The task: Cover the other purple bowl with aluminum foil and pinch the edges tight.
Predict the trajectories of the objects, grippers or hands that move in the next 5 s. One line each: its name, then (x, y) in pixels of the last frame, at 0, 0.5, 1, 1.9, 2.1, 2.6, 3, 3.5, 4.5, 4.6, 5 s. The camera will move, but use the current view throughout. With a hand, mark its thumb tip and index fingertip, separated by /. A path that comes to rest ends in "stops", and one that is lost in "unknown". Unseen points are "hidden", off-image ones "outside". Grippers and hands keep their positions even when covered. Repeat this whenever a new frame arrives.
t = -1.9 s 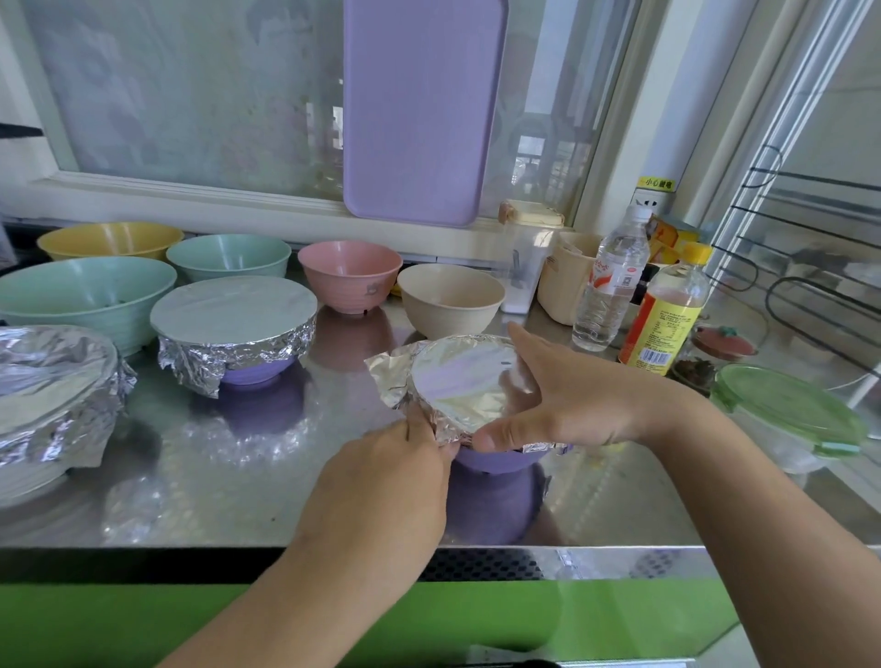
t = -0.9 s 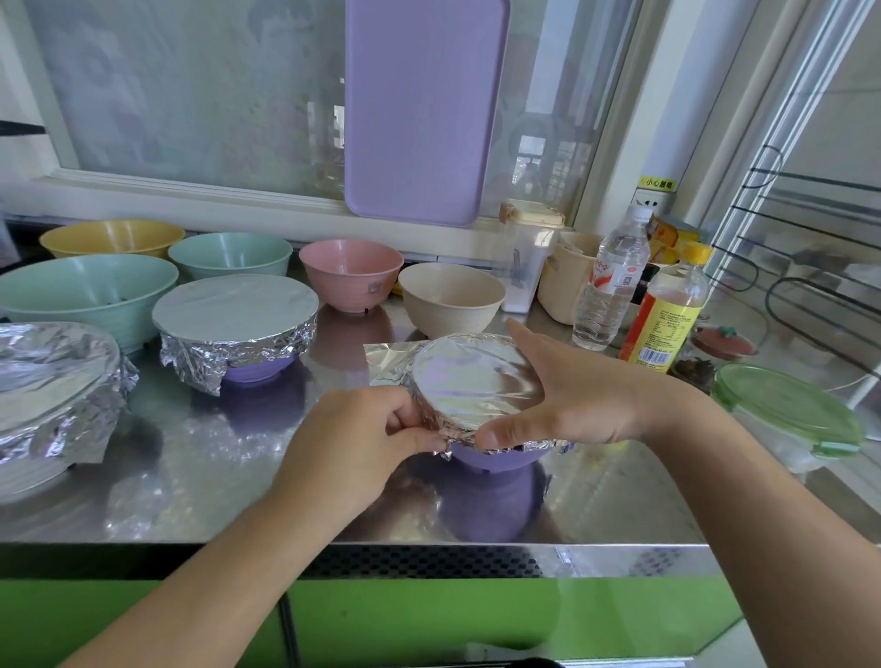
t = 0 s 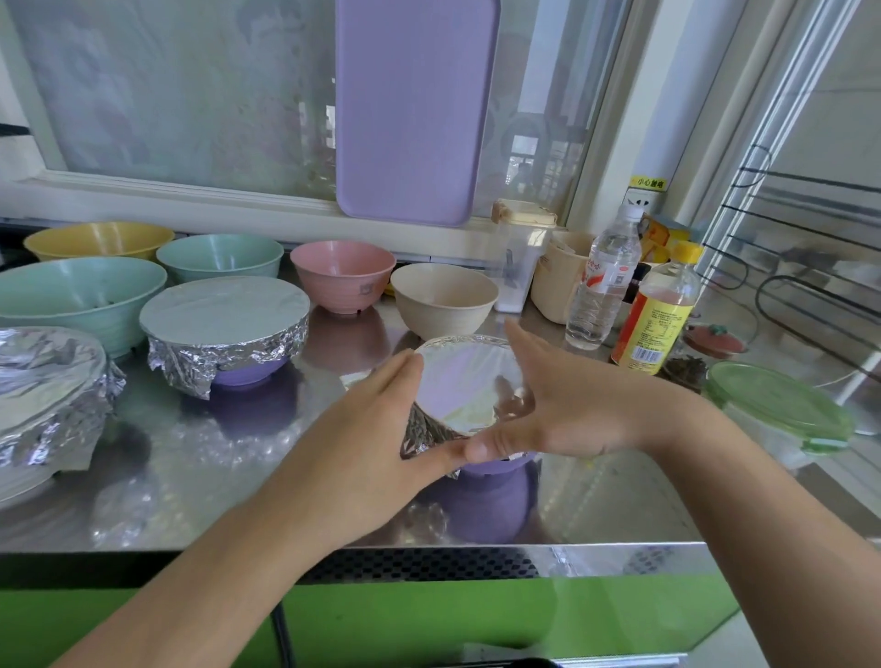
small purple bowl: (485, 435) (479, 426) (481, 423) (483, 421) (485, 421) (482, 420) (480, 417) (480, 418) (479, 421) stops
left hand: (483, 440)/(435, 350) (456, 422)/(440, 377) (442, 418)/(443, 412) (427, 437)/(428, 444) (423, 432)/(426, 439) (430, 432)/(427, 435) (432, 424)/(425, 424) (445, 437)/(428, 420) (416, 415)/(423, 410) (419, 418)/(422, 410) (426, 390)/(414, 323)
right hand: (468, 462)/(483, 309) (514, 447)/(526, 312) (492, 423)/(494, 429) (491, 423)/(494, 426) (490, 420)/(493, 423) (446, 406)/(500, 306) (462, 433)/(494, 309) (483, 447)/(483, 313) (488, 451)/(477, 315) (488, 451)/(476, 317) (503, 453)/(475, 307)

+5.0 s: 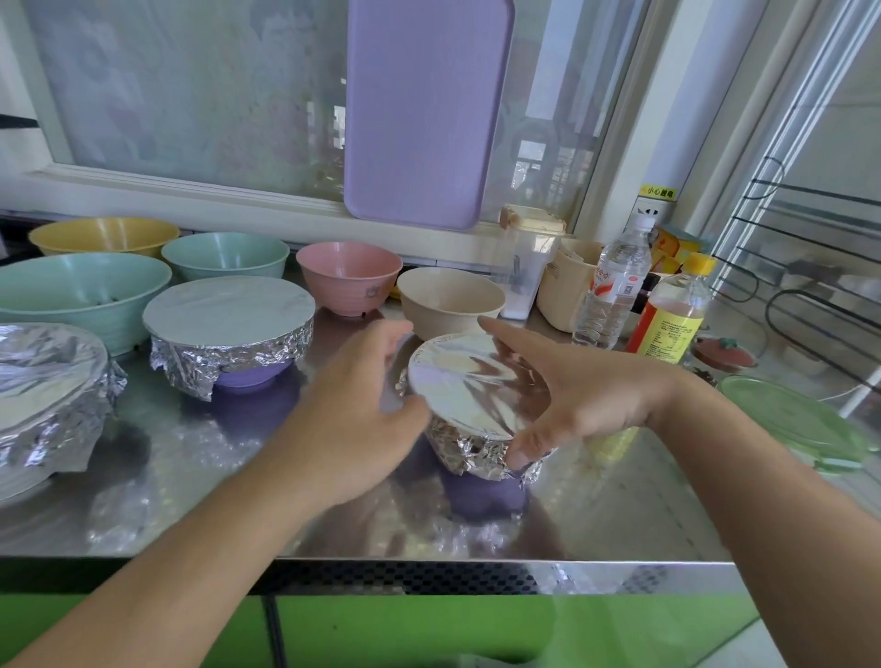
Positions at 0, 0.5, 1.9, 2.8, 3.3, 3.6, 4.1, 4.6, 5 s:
small purple bowl: (480, 432) (487, 431) (479, 430) (478, 412) (480, 427) (479, 431) (477, 438) (484, 431) (503, 443)
crimped aluminum foil cover: (479, 388) (487, 389) (480, 381) (480, 367) (482, 388) (480, 391) (479, 397) (485, 395) (506, 405)
left hand: (433, 399)/(422, 330) (480, 436)/(455, 360) (452, 421)/(455, 416) (486, 441)/(452, 334) (482, 473)/(440, 349) (489, 480)/(437, 367) (459, 479)/(408, 326) (496, 487)/(441, 354) (462, 413)/(416, 347)
right hand: (510, 466)/(484, 314) (526, 455)/(535, 371) (507, 426)/(504, 430) (472, 432)/(516, 369) (518, 475)/(510, 376) (505, 476)/(518, 376) (529, 479)/(540, 391) (513, 467)/(523, 390) (586, 447)/(595, 405)

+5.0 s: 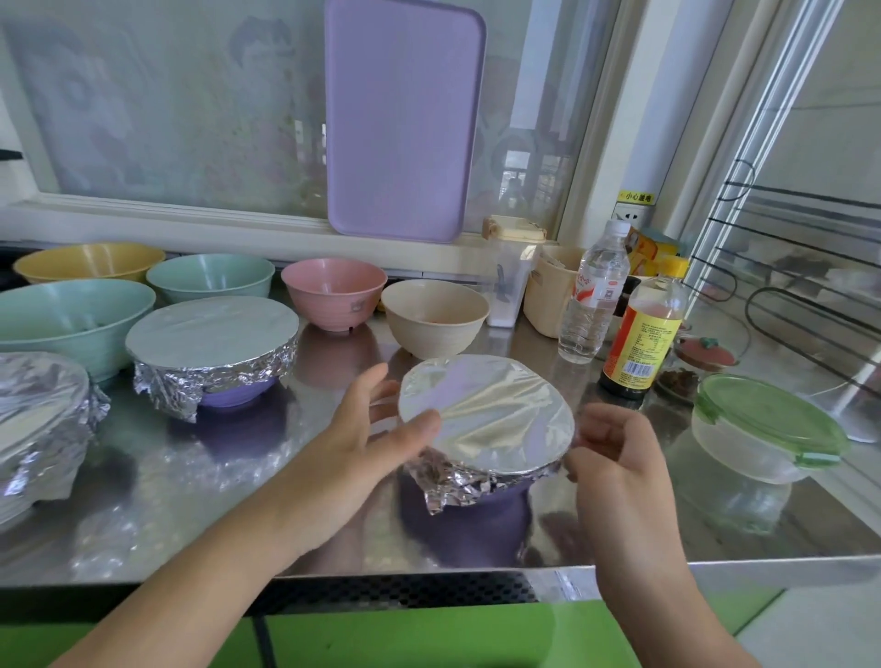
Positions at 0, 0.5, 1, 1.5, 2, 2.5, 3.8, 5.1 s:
small purple bowl: (483, 452) (469, 447) (471, 447) (467, 441) (471, 440) (473, 441) (549, 372) (557, 371)
crimped aluminum foil cover: (485, 415) (469, 409) (470, 407) (467, 401) (472, 404) (474, 403) (552, 340) (559, 342)
left hand: (436, 425)/(396, 360) (384, 400)/(387, 414) (388, 434)/(383, 436) (397, 417)/(402, 406) (485, 497)/(390, 353) (488, 491)/(436, 370) (493, 382)/(485, 366) (575, 389)/(529, 324)
right hand: (567, 452)/(574, 410) (553, 403)/(514, 391) (555, 384)/(543, 370) (441, 447)/(431, 448) (521, 467)/(522, 373) (493, 476)/(513, 389) (580, 397)/(602, 345) (564, 376)/(584, 318)

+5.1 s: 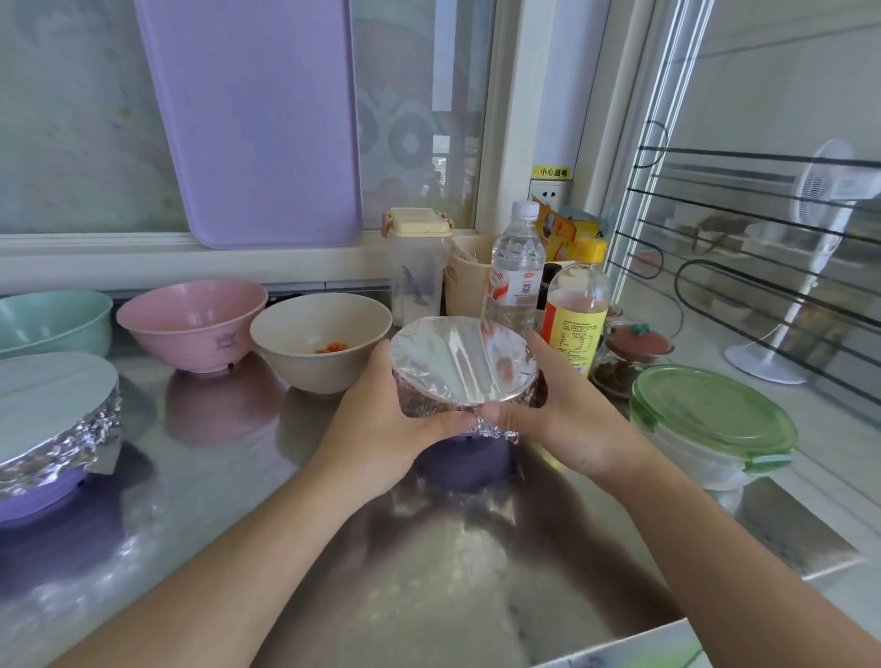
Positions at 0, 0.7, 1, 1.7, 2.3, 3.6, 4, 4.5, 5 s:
small purple bowl: (464, 399) (470, 429) (472, 427) (469, 429) (471, 433) (461, 430) (461, 427) (461, 426) (469, 429)
crimped aluminum foil cover: (463, 362) (470, 387) (472, 385) (469, 387) (471, 390) (460, 387) (458, 384) (459, 383) (468, 385)
left hand: (484, 423)/(428, 341) (427, 461)/(418, 387) (427, 459)/(422, 379) (415, 441)/(411, 355) (453, 477)/(423, 357) (447, 462)/(444, 474) (447, 443)/(430, 453) (454, 452)/(408, 445) (468, 379)/(403, 336)
right hand: (470, 407)/(491, 327) (514, 459)/(516, 364) (512, 464)/(519, 359) (525, 450)/(530, 360) (502, 458)/(512, 356) (464, 332)/(467, 333) (464, 330)/(485, 352) (467, 333)/(485, 313) (499, 451)/(515, 354)

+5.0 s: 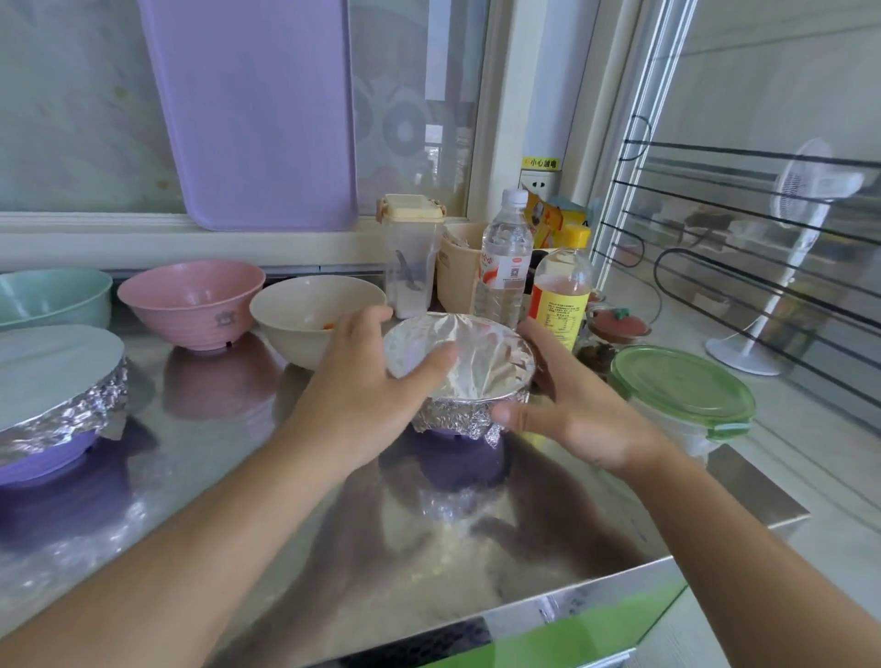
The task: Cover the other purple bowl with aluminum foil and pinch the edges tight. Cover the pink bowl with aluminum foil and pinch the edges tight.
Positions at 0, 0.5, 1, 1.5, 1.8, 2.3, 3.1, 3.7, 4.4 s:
beige bowl with chopped carrot: (314, 318) (314, 318) (314, 318) (314, 318) (314, 318) (314, 318) (314, 318) (306, 310) (216, 485)
left hand: (459, 350)/(398, 313) (497, 431)/(434, 335) (506, 428)/(429, 330) (495, 436)/(422, 325) (473, 421)/(410, 334) (470, 403)/(419, 333) (306, 380)/(304, 370) (262, 309)/(279, 311) (127, 462)/(193, 486)
right hand: (486, 418)/(502, 331) (480, 434)/(511, 328) (480, 439)/(502, 354) (497, 446)/(527, 346) (483, 426)/(496, 334) (481, 415)/(500, 337) (475, 429)/(458, 421) (349, 307)/(367, 303) (349, 450)/(324, 426)

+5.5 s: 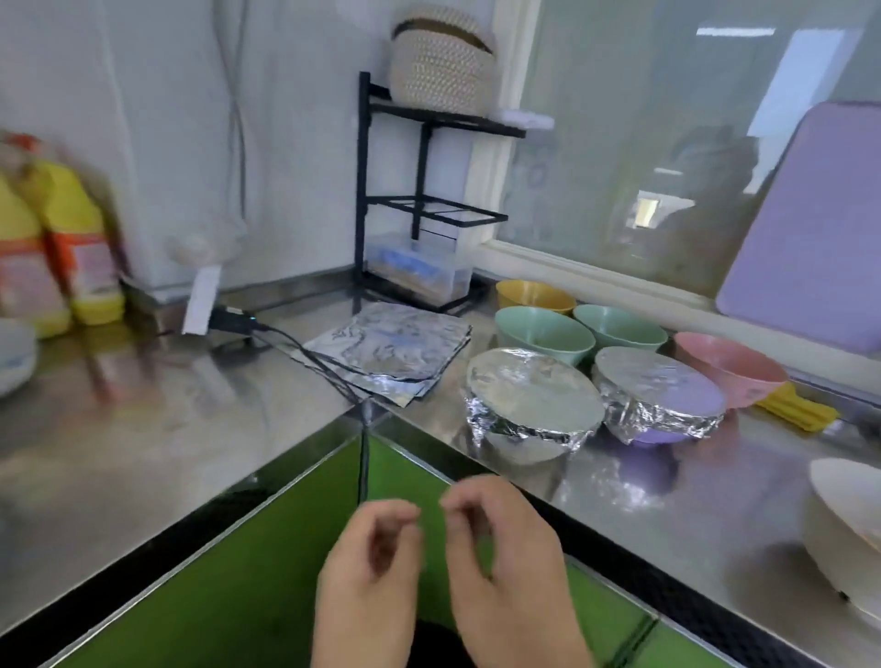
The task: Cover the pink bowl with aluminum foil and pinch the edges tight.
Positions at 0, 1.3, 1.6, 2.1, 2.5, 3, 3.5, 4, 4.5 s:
flat aluminum foil sheet: (392, 340) (396, 346) (394, 346) (392, 328) (387, 337) (399, 353) (382, 317) (433, 323) (650, 478)
left hand: (411, 537)/(426, 523) (363, 403)/(368, 390) (361, 403)/(368, 387) (361, 388)/(359, 397) (311, 327)/(304, 343) (332, 365)/(331, 366) (306, 335)/(307, 323) (355, 344)/(356, 327) (674, 469)/(689, 476)
right hand: (457, 519)/(442, 511) (408, 364)/(403, 362) (397, 373)/(396, 367) (410, 339)/(401, 340) (421, 341)/(417, 339) (390, 386)/(406, 382) (414, 319)/(428, 330) (546, 297)/(553, 314) outside

